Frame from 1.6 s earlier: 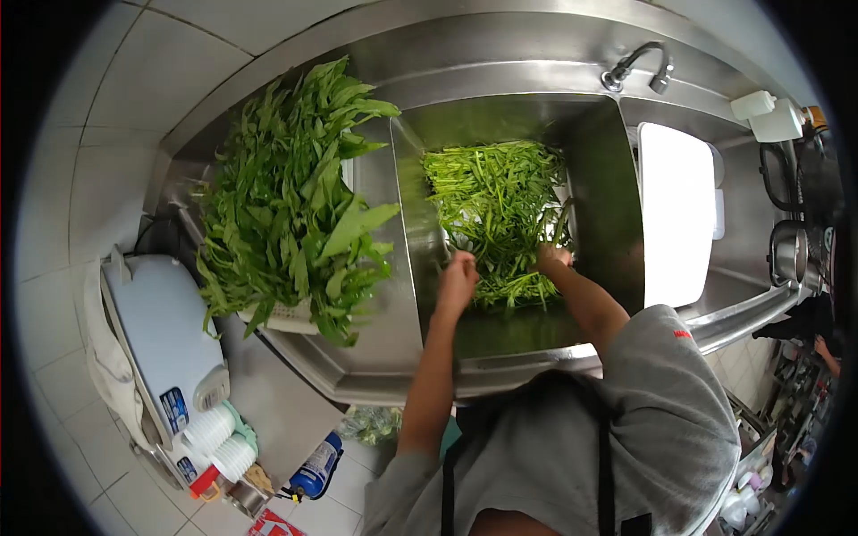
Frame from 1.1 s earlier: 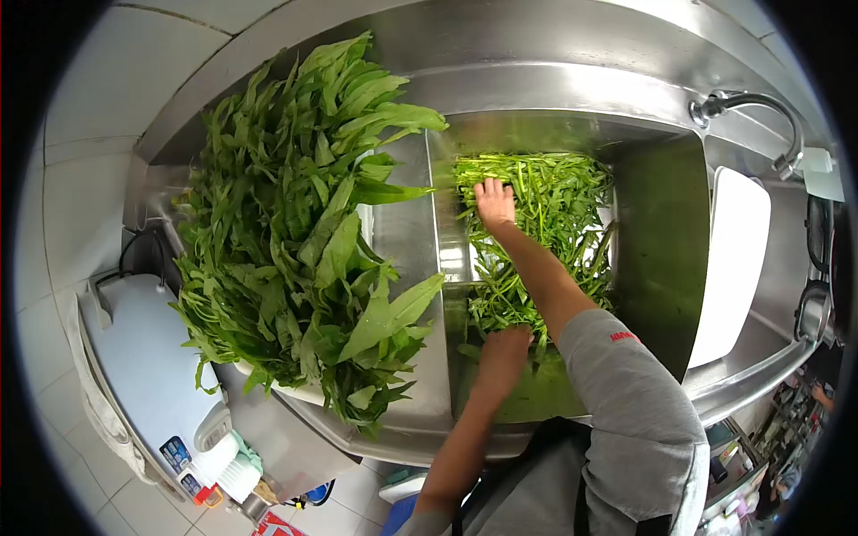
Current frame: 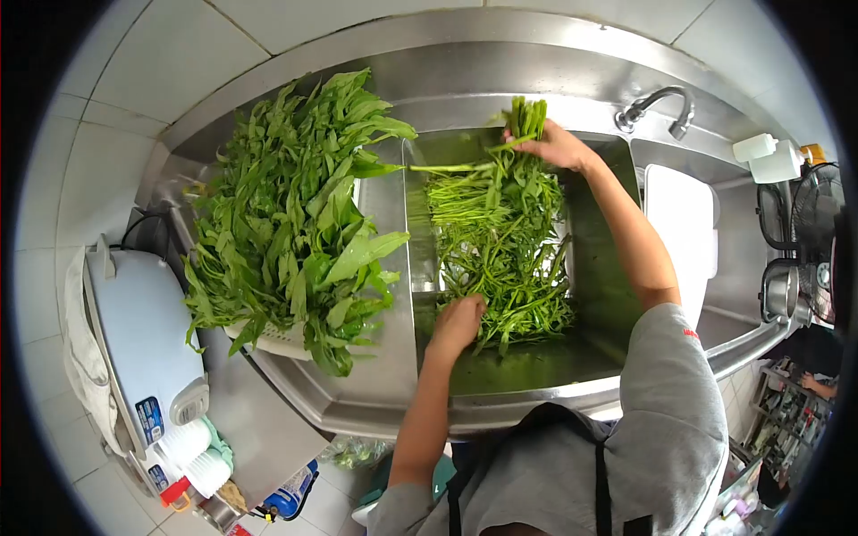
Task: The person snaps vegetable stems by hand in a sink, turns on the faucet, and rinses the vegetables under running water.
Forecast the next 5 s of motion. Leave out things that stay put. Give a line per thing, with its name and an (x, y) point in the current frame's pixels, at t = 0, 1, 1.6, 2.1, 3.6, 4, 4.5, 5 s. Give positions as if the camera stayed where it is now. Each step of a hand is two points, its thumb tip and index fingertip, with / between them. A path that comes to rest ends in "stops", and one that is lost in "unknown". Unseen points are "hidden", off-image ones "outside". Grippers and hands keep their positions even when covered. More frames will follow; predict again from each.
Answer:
bunch of water spinach stalks: (523, 150) (604, 168) (617, 171) (591, 209) (586, 198) (581, 201) (576, 226) (567, 247)
left hand: (480, 306)/(479, 306) (499, 144)/(502, 148) (520, 149)/(513, 166) (593, 217)/(573, 246) (562, 237)/(542, 224) (549, 236)/(532, 228) (556, 253)/(540, 253) (529, 250)/(521, 258)
right hand: (517, 146)/(507, 132) (603, 171)/(593, 156) (608, 147)/(608, 142) (578, 180)/(579, 183) (569, 156)/(578, 166) (556, 156)/(568, 171) (554, 188)/(564, 199) (550, 209)/(556, 217)

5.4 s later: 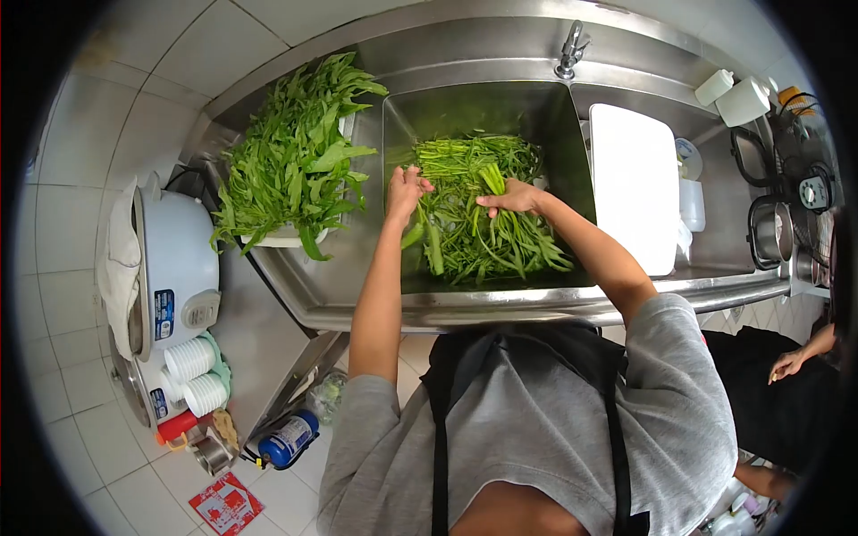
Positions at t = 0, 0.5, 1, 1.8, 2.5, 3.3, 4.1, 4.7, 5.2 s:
bunch of water spinach stalks: (503, 214) (518, 183) (511, 176) (510, 174) (535, 170) (534, 157) (517, 173) (536, 182) (513, 178)
left hand: (415, 164)/(417, 171) (511, 209)/(501, 203) (487, 195)/(476, 202) (483, 180)/(472, 172) (486, 173)/(484, 180) (492, 173)/(492, 187) (487, 165)/(479, 169) (515, 205)/(500, 197) (494, 185)/(487, 181)
right hand: (477, 200)/(484, 200) (493, 153)/(493, 164) (494, 147)/(500, 161) (487, 150)/(502, 165) (521, 149)/(534, 173) (517, 131)/(538, 148) (500, 151)/(508, 160) (519, 144)/(522, 165) (501, 169)/(501, 163)

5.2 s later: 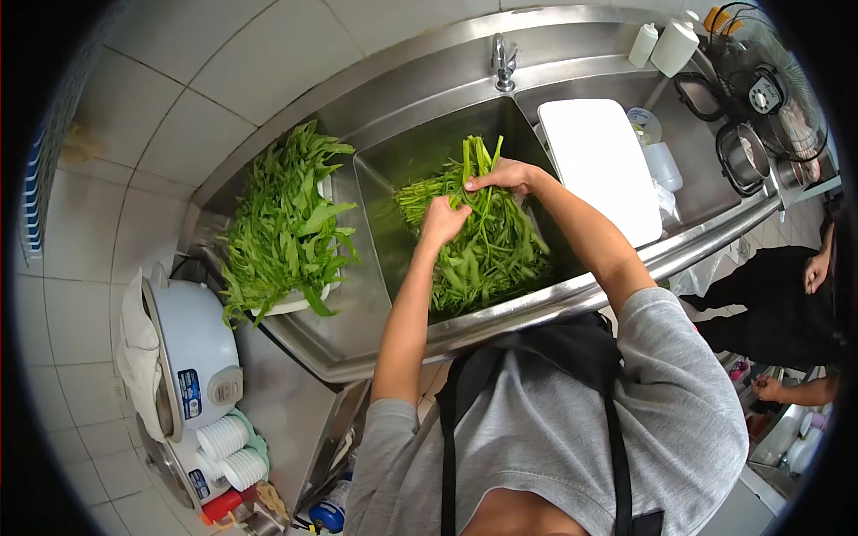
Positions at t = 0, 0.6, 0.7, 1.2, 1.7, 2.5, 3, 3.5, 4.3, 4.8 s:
bunch of water spinach stalks: (483, 194) (501, 183) (494, 178) (474, 172) (476, 171) (474, 193) (465, 213) (505, 222) (537, 190) (500, 185)
left hand: (468, 206)/(461, 205) (410, 188)/(410, 201) (422, 191)/(421, 201) (447, 200)/(450, 212) (455, 196)/(460, 206) (421, 195)/(433, 203) (418, 197)/(430, 189) (459, 194)/(460, 205) (483, 198)/(476, 197) (476, 202)/(466, 205)
right hand: (469, 189)/(469, 185) (485, 172)/(479, 166) (472, 163)/(471, 162) (455, 153)/(459, 160) (454, 152)/(462, 160) (453, 175)/(457, 178) (456, 203)/(459, 189) (500, 212)/(507, 215) (525, 156)/(523, 162) (483, 178)/(483, 174)

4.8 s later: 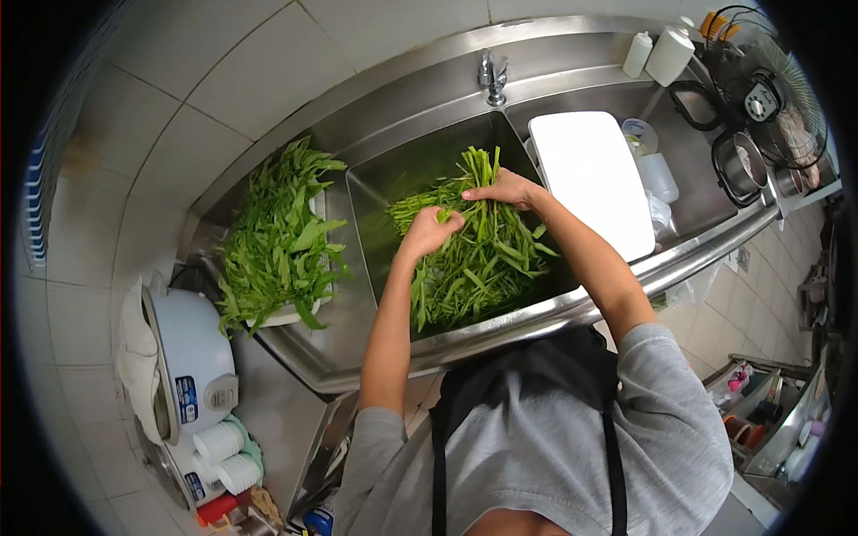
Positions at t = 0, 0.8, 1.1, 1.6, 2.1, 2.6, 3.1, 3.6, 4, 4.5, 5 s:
bunch of water spinach stalks: (485, 204) (473, 199) (464, 206) (477, 204) (475, 201) (465, 207) (464, 195) (463, 198) (461, 204) (501, 194) (487, 194)
left hand: (461, 220)/(452, 223) (458, 232)/(459, 229) (452, 221)/(449, 222) (407, 218)/(416, 225) (455, 223)/(446, 225) (458, 211)/(442, 212) (449, 218)/(445, 220) (425, 207)/(435, 213) (455, 208)/(449, 210) (421, 238)/(422, 246) (485, 235)/(474, 235)
right hand: (467, 197)/(469, 192) (451, 191)/(465, 195) (439, 192)/(456, 198) (449, 184)/(459, 193) (451, 183)/(462, 183) (442, 190)/(462, 193) (444, 179)/(458, 184) (440, 185)/(471, 186) (441, 187)/(456, 198) (478, 185)/(483, 187) (463, 160)/(465, 176)

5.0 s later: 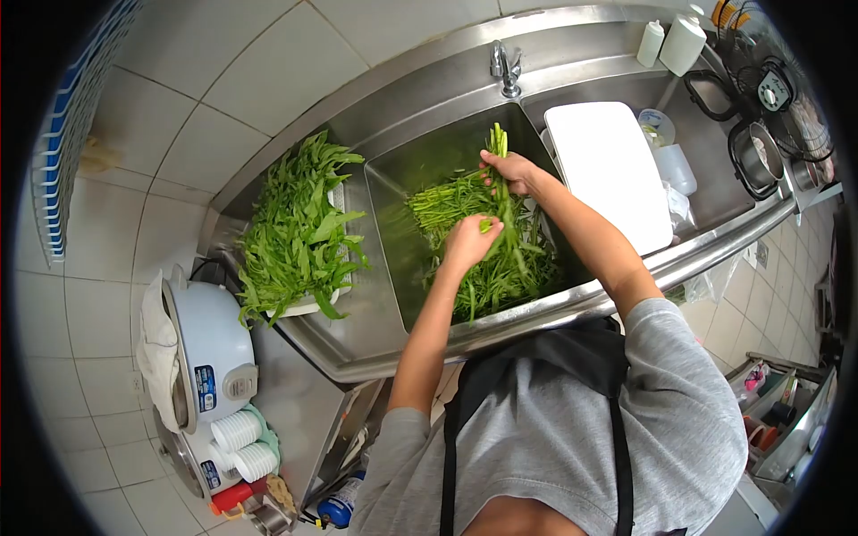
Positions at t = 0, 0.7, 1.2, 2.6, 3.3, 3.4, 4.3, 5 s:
bunch of water spinach stalks: (503, 185) (492, 190) (500, 188) (520, 188) (499, 198) (497, 199) (487, 216) (505, 200)
left hand: (501, 225)/(491, 225) (474, 216)/(465, 221) (473, 212)/(463, 211) (448, 233)/(433, 241) (477, 222)/(476, 224) (474, 222)/(474, 226) (479, 212)/(474, 215) (426, 216)/(435, 223)
right hand: (479, 151)/(481, 167) (469, 172)/(485, 181) (477, 165)/(498, 179) (497, 172)/(501, 179) (479, 180)/(490, 188) (478, 181)/(489, 188) (468, 198)/(476, 205) (490, 161)/(496, 172)

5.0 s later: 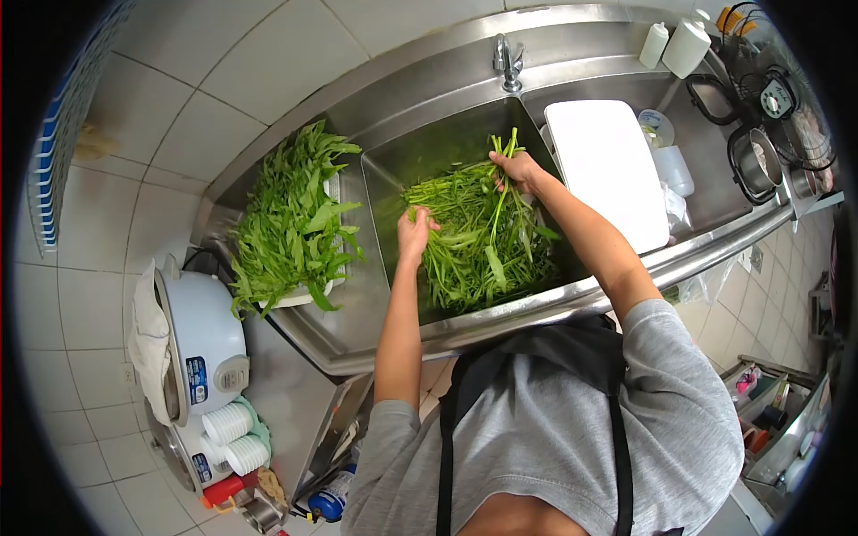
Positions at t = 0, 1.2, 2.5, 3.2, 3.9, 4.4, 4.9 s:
bunch of water spinach stalks: (503, 194) (491, 194) (451, 262) (503, 143) (508, 188) (514, 165) (501, 149)
left hand: (423, 208)/(432, 215) (448, 204)/(450, 215) (428, 216)/(431, 224) (508, 119)/(506, 117) (506, 170)/(505, 168) (529, 137)/(504, 141) (484, 118)/(480, 121)
right hand: (489, 155)/(494, 166) (481, 157)/(487, 165) (503, 257)/(524, 249) (529, 58)/(527, 57) (491, 150)/(500, 145) (498, 153)/(495, 151) (497, 153)/(489, 149)

